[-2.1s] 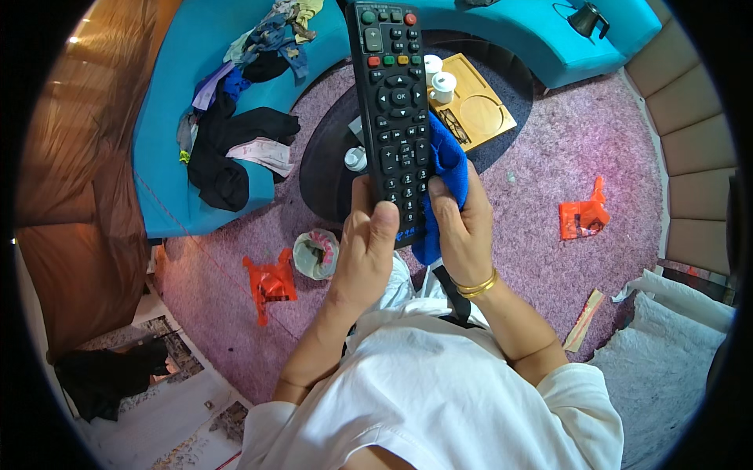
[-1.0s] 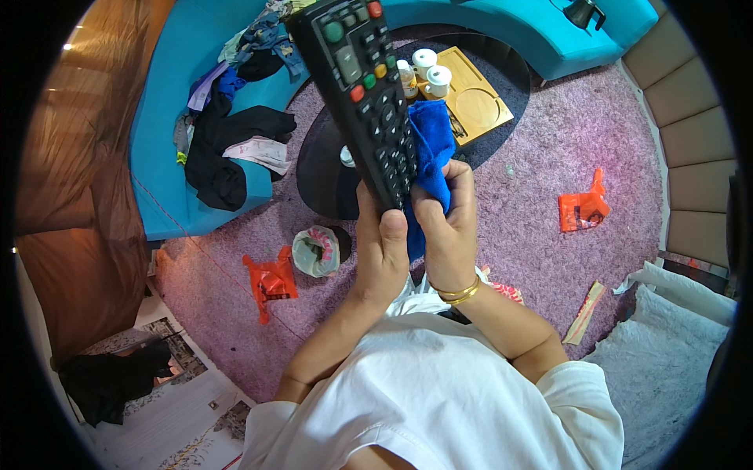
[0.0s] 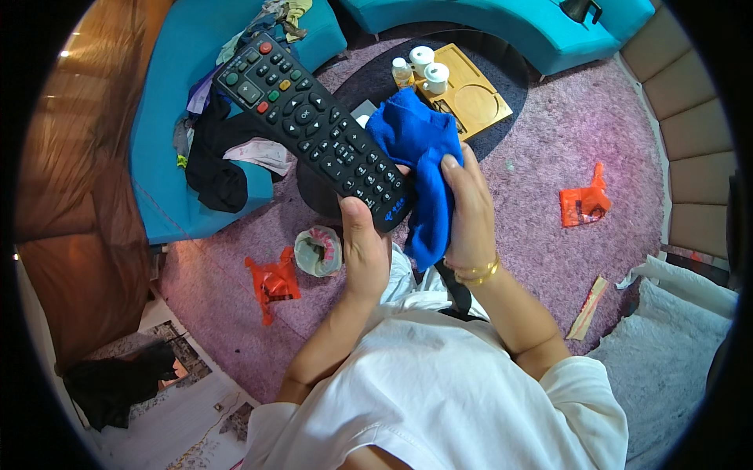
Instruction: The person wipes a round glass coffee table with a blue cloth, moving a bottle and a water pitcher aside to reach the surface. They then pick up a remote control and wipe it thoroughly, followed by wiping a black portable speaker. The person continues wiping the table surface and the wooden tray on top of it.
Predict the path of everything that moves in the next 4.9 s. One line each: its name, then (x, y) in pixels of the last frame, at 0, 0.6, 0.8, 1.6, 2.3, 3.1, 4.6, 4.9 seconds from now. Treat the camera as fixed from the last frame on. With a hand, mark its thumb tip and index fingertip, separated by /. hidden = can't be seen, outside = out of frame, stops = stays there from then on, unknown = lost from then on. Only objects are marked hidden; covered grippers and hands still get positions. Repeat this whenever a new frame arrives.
black remote control: (321, 132) (334, 120) (330, 125) (339, 126) (362, 121) (390, 126) (429, 164) (436, 182)
blue cloth: (421, 164) (410, 180) (409, 184) (412, 191) (419, 175) (424, 140) (437, 185) (472, 199)
left hand: (341, 202)/(373, 159) (331, 187)/(376, 150) (325, 184)/(373, 152) (341, 190)/(385, 160) (370, 212)/(388, 167) (396, 218)/(400, 177) (427, 248)/(405, 193) (375, 233)/(435, 230)
right hand: (446, 158)/(429, 145) (405, 207)/(409, 158) (405, 221)/(409, 155) (393, 211)/(404, 161) (408, 208)/(421, 143) (415, 191)/(423, 136) (448, 130)/(439, 116) (498, 121)/(444, 117)

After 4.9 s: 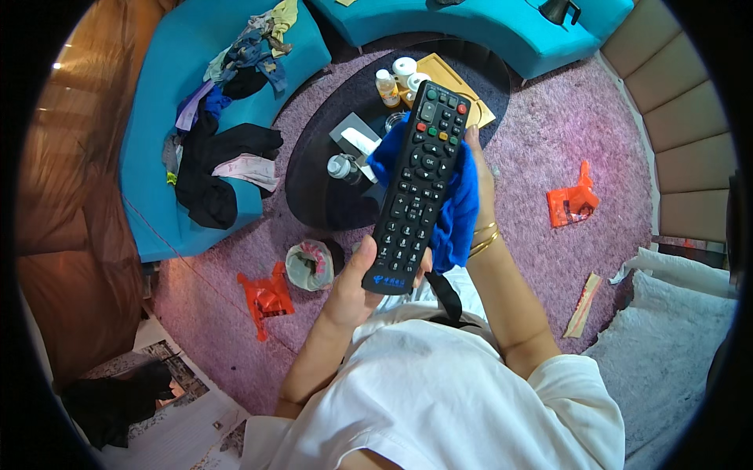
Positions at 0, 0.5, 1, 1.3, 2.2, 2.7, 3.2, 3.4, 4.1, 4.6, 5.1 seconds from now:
black remote control: (420, 184) (439, 203) (426, 205) (423, 208) (409, 191) (419, 196) (406, 170) (387, 153) (395, 161) (353, 234) (335, 209)
blue cloth: (456, 200) (471, 152) (461, 166) (436, 161) (449, 190) (437, 188) (412, 174) (403, 188) (413, 253) (397, 251) (393, 191)
left hand: (365, 235)/(422, 231) (375, 231)/(439, 246) (421, 260)/(399, 211) (424, 245)/(412, 224) (369, 223)/(416, 226) (398, 242)/(420, 234) (388, 217)/(397, 200) (369, 199)/(371, 180) (406, 202)/(379, 183) (360, 242)/(367, 242) (351, 214)/(353, 218)
right hand: (477, 123)/(425, 123) (517, 120)/(443, 101) (476, 119)/(453, 113) (452, 135)/(439, 131) (474, 143)/(424, 137) (428, 143)/(434, 129) (422, 159)/(418, 141) (390, 199)/(399, 167) (419, 192)/(392, 199) (389, 229)/(398, 231) (394, 205)/(400, 181)

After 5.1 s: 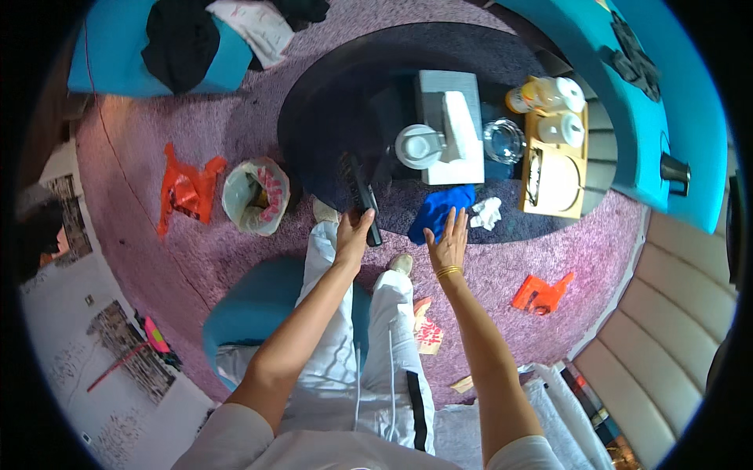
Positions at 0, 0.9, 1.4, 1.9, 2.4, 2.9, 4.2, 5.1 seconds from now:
black remote control: (359, 197) (385, 135) (381, 166) stops
blue cloth: (438, 211) (338, 190) (311, 147) (425, 47) (318, 142) (329, 110) (378, 220) (431, 291)
left hand: (371, 212)/(367, 212) (396, 169)/(369, 148) (379, 156)/(350, 132) (334, 100)/(312, 83) (310, 148)/(301, 126) (334, 136)/(325, 113) (405, 238)/(372, 227) (484, 230)/(497, 219)
right hand: (427, 230)/(456, 208) (327, 225)/(325, 201) (290, 175)/(297, 152) (395, 43)/(419, 39) (298, 171)/(303, 146) (314, 133)/(319, 111) (380, 251)/(371, 234) (437, 304)/(436, 290)

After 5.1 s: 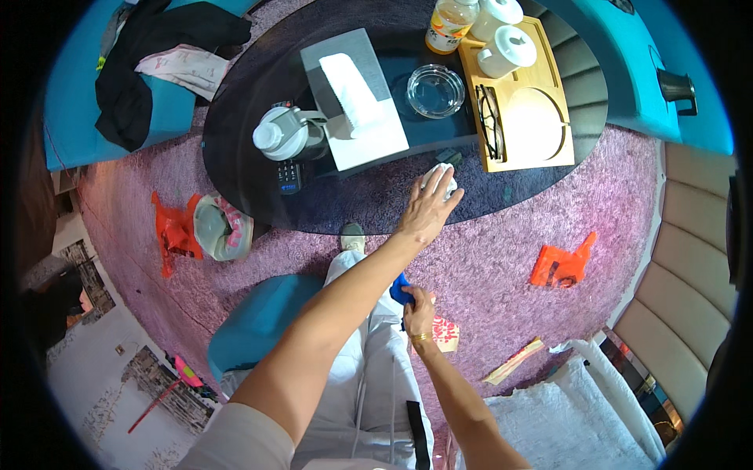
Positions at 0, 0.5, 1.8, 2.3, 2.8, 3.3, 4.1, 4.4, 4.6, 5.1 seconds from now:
blue cloth: (402, 290) (451, 224) (468, 197) (526, 179) (469, 199) (387, 305) (310, 280) (400, 272) (461, 252) (508, 199)
crumpled white tissue: (442, 179) (381, 188) (363, 186) stops
left hand: (443, 206)/(458, 189) (371, 209)/(379, 197) (391, 231)/(404, 208) (455, 237)/(460, 209) (462, 233)/(459, 212) (373, 289)/(379, 289) (311, 287)/(324, 274) (358, 285)/(359, 271) (400, 263)/(400, 251) (498, 222)/(501, 205)
right hand: (413, 305)/(408, 289) (439, 257)/(447, 229) (447, 231)/(456, 204) (516, 206)/(522, 183) (464, 230)/(461, 213) (394, 308)/(383, 290) (323, 296)/(317, 275) (403, 275)/(414, 259) (464, 249)/(474, 240) (524, 194)/(523, 191)

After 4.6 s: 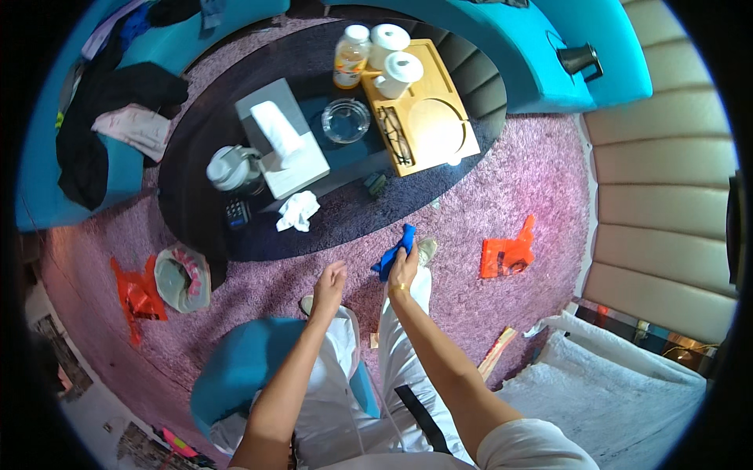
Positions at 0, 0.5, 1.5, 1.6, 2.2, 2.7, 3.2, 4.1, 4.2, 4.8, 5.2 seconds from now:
blue cloth: (395, 253) (427, 198) (493, 83) (488, 72) (531, 132) (580, 115) (585, 121) (577, 107) (575, 108) (579, 115) (589, 102)
black electric kettle: (579, 60) (579, 60) (579, 60) (579, 60) (579, 60) (579, 60) (580, 56) (593, 70) stops
left hand: (342, 272)/(340, 263) (418, 216)/(417, 201) (494, 111)/(487, 95) (493, 100)/(486, 85) (531, 111)/(531, 102) (585, 88)/(581, 83) (598, 69)/(578, 66) (605, 83)/(586, 73) (605, 82)/(586, 73) (551, 66)/(544, 66) (568, 60)/(564, 61)
right hand: (397, 249)/(404, 240) (440, 190)/(440, 188) (482, 94)/(485, 81) (483, 83)/(486, 71) (537, 128)/(534, 128) (585, 113)/(581, 111) (589, 117)/(584, 117) (584, 112)/(577, 110) (583, 113)/(577, 113) (582, 113)/(577, 114) (595, 101)/(590, 102)

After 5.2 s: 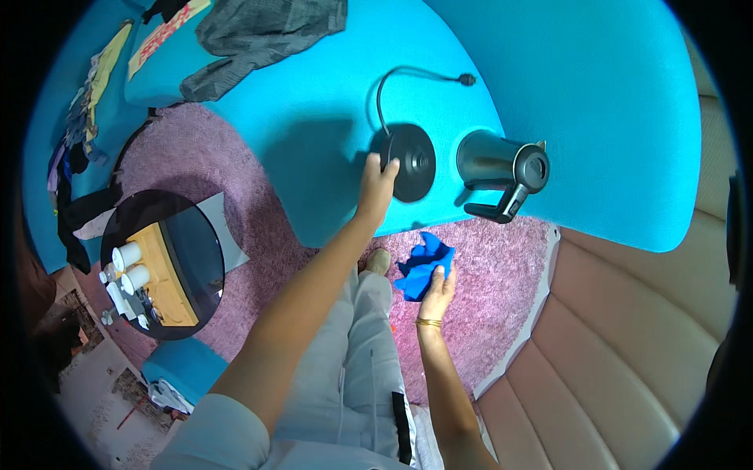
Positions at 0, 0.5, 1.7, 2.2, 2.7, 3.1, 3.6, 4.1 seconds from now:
blue cloth: (424, 266) (382, 316) outside hidden hidden hidden hidden hidden
round black kettle base with cord: (407, 161) (379, 358) outside outside hidden hidden hidden hidden
left hand: (395, 161)/(390, 162) (371, 361)/(364, 332) outside unknown
right hand: (440, 267)/(442, 257) (382, 351)/(398, 304) outside unknown

